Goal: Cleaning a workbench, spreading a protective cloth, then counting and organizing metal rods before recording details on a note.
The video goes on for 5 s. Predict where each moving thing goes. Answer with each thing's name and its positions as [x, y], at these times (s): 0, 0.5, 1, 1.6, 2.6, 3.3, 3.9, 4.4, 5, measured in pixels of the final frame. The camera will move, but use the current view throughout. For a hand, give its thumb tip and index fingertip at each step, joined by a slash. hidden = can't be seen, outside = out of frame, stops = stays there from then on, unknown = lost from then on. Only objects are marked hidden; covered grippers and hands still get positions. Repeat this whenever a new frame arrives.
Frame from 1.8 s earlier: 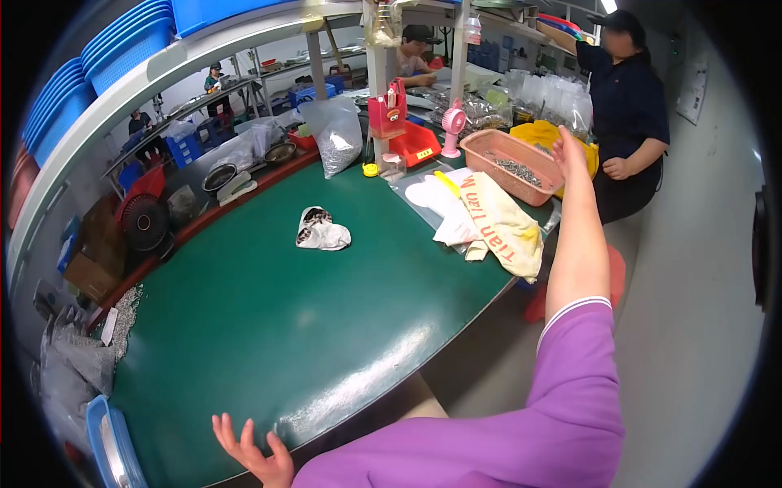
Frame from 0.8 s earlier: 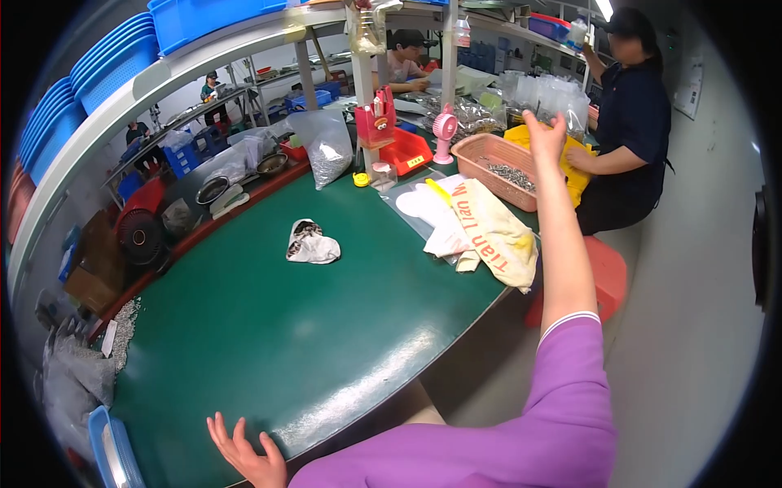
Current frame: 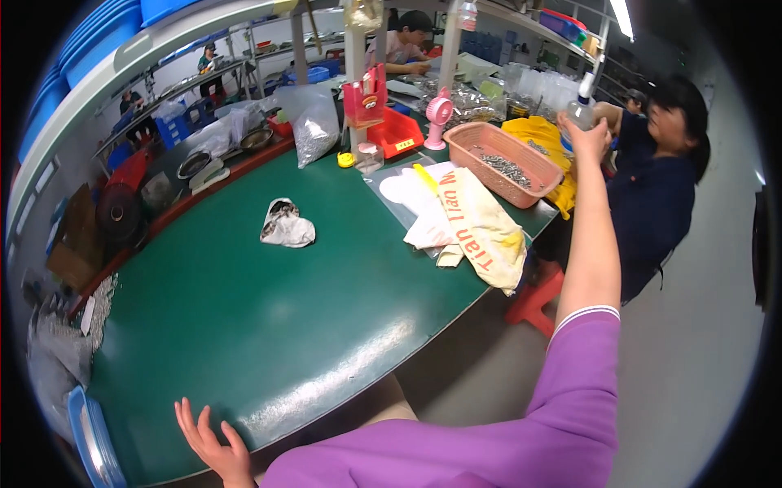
clear spray bottle with white trigger: [580, 110] [582, 137] [226, 306] [180, 338] [112, 451] [169, 425] [212, 472] [288, 427] [233, 308]
left hand: [217, 425]/[204, 409] [230, 422]/[214, 408] [188, 469]/[181, 463] unknown
right hand: [565, 117]/[605, 117] [583, 84]/[587, 75] [235, 261]/[229, 238] [199, 288]/[219, 280] [156, 425]/[167, 412] [214, 355]/[237, 364] [262, 407]/[279, 397] [337, 349]/[346, 348] [266, 244]/[287, 242]

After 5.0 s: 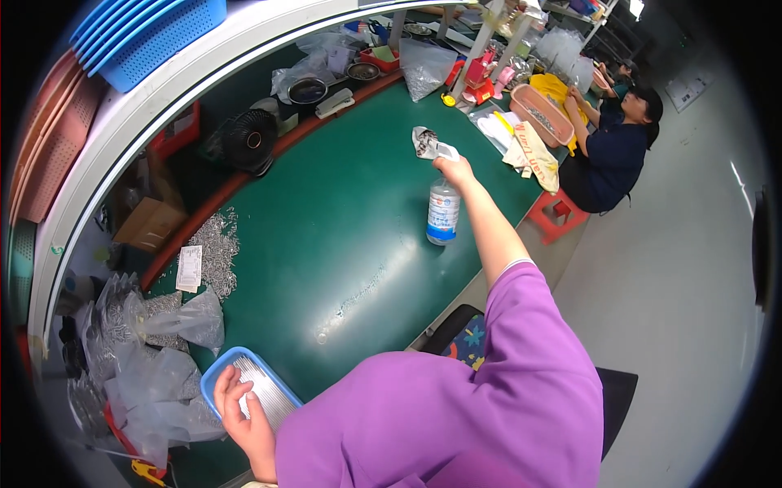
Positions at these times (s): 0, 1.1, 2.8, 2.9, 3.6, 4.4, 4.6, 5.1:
clear spray bottle with white trigger: [444, 204] [372, 265] [193, 179] [193, 181] [198, 171] stops
white rag with leopard print: [424, 142] [424, 142] [424, 142] [424, 142] [424, 142] [358, 283] [375, 305] [362, 335]
left hand: [250, 395]/[250, 387] [254, 407]/[252, 399] [262, 432]/[253, 424] [262, 432]/[254, 423] [271, 403]/[268, 394] [308, 365]/[308, 359] [310, 374]/[311, 368] [304, 408]/[304, 404]
right hand: [433, 162]/[437, 160] [326, 245]/[330, 235] [174, 167]/[179, 152] [176, 169]/[181, 155] [401, 208]/[397, 193] [372, 300]/[360, 292] [392, 302]/[383, 296] [382, 342]/[373, 334]

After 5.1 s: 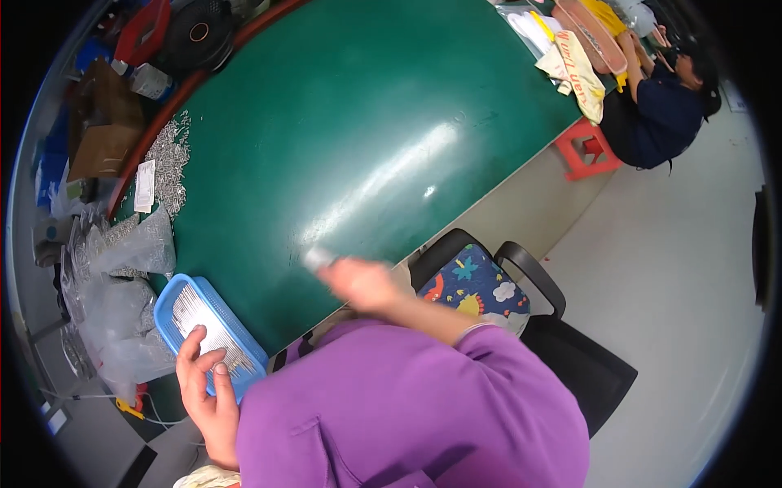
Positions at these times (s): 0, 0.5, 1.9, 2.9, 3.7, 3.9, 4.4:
white rag with leopard print: [323, 260] [336, 246] [336, 271] stops
left hand: [220, 367]/[222, 361] [233, 344]/[236, 338] [228, 388]/[229, 379] [207, 409]/[209, 401] [206, 412]/[208, 405] stops
right hand: [349, 270]/[339, 259] [364, 254]/[362, 245] [424, 223]/[421, 204] [445, 219]/[437, 191] [452, 217]/[437, 188] stops

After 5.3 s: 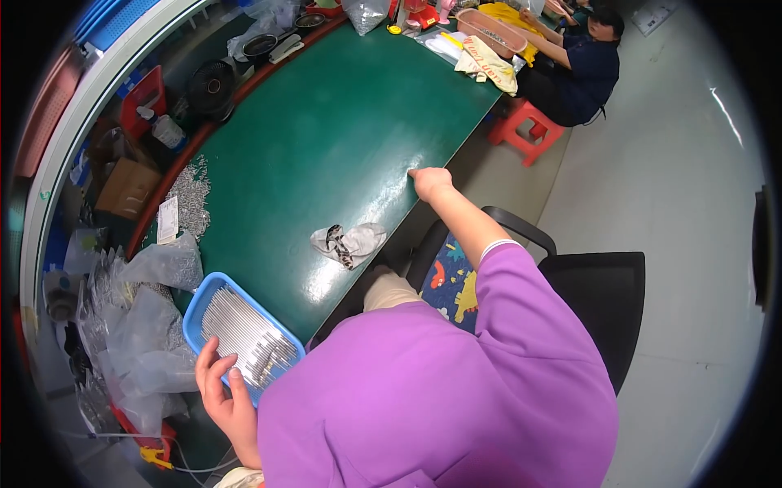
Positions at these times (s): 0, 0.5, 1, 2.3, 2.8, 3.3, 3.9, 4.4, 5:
white rag with leopard print: [347, 243] [342, 238] [438, 143] [346, 176] [339, 138] [317, 136] [316, 130] [287, 141] [300, 184]
left hand: [234, 370]/[234, 362] [233, 365]/[234, 356] [238, 337]/[240, 329] [308, 173]/[311, 170] [302, 160]/[303, 156] [291, 160]/[294, 154] [284, 158]/[285, 151] [282, 160]/[282, 151] [282, 178]/[281, 169]
right hand: [419, 183]/[413, 176] [342, 260]/[324, 247] [424, 161]/[422, 157] [361, 177]/[357, 181] [361, 144]/[353, 143] [331, 137]/[330, 138] [319, 134]/[309, 135] [293, 142]/[287, 146] [310, 172]/[304, 180]

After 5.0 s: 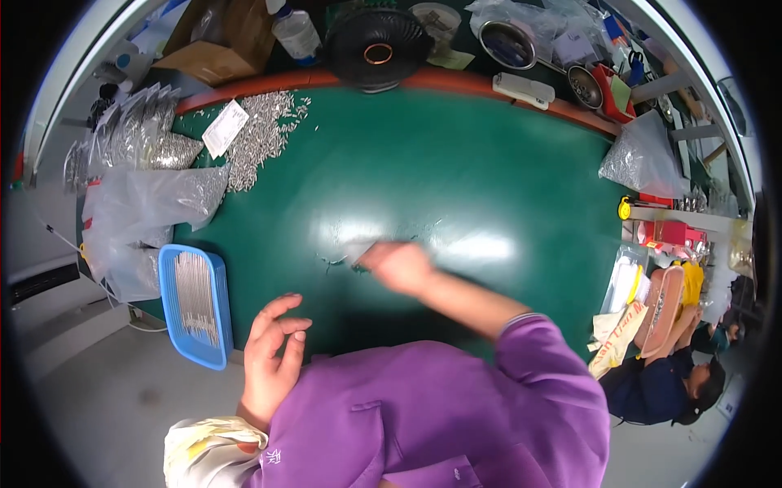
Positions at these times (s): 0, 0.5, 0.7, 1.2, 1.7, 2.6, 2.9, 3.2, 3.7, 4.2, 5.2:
white rag with leopard print: [362, 253] [341, 308] [475, 182] [386, 291] [331, 317] [381, 313] [404, 315] [447, 314] [568, 325] [589, 311] [608, 262]
left hand: [299, 334]/[306, 327] [271, 368]/[276, 364] [261, 380]/[264, 376] [183, 376]/[187, 373] [170, 372]/[173, 370] [175, 366]/[179, 364] [191, 373]/[196, 370] [235, 379]/[244, 376] [314, 386]/[321, 382] [345, 375]/[348, 371] [338, 334]/[350, 332]
right hand: [385, 249]/[374, 245] [352, 312]/[347, 306] [463, 205]/[461, 194] [390, 305]/[385, 293] [334, 341]/[331, 330] [365, 325]/[370, 318] [403, 331]/[404, 318] [431, 330]/[432, 324] [546, 317]/[547, 311] [574, 300]/[581, 295] [593, 253]/[596, 251]

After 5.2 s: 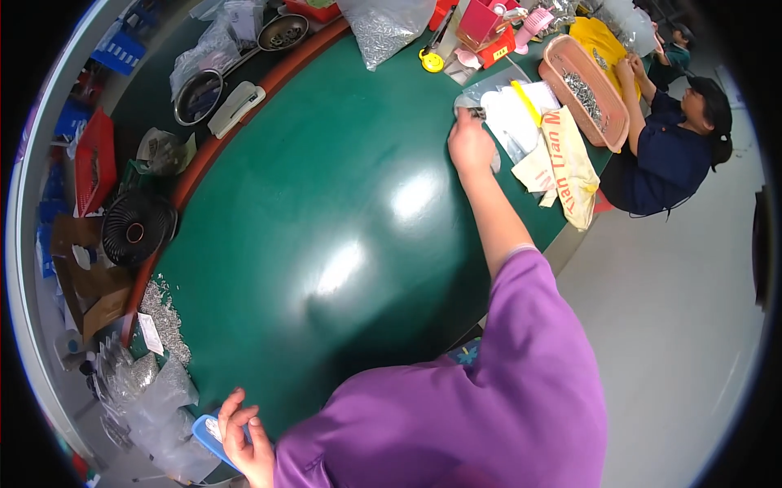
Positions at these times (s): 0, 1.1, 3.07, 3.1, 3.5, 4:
white rag with leopard print: [473, 117] [385, 105] [309, 100] [318, 96] [330, 144] [366, 75]
left hand: [254, 418]/[257, 413] [250, 405]/[251, 400] [243, 403]/[242, 399] stops
right hand: [451, 127]/[454, 121] [378, 127]/[377, 119] [310, 115]/[298, 108] [322, 107]/[310, 100] [361, 80]/[362, 67] [316, 96]/[328, 69]

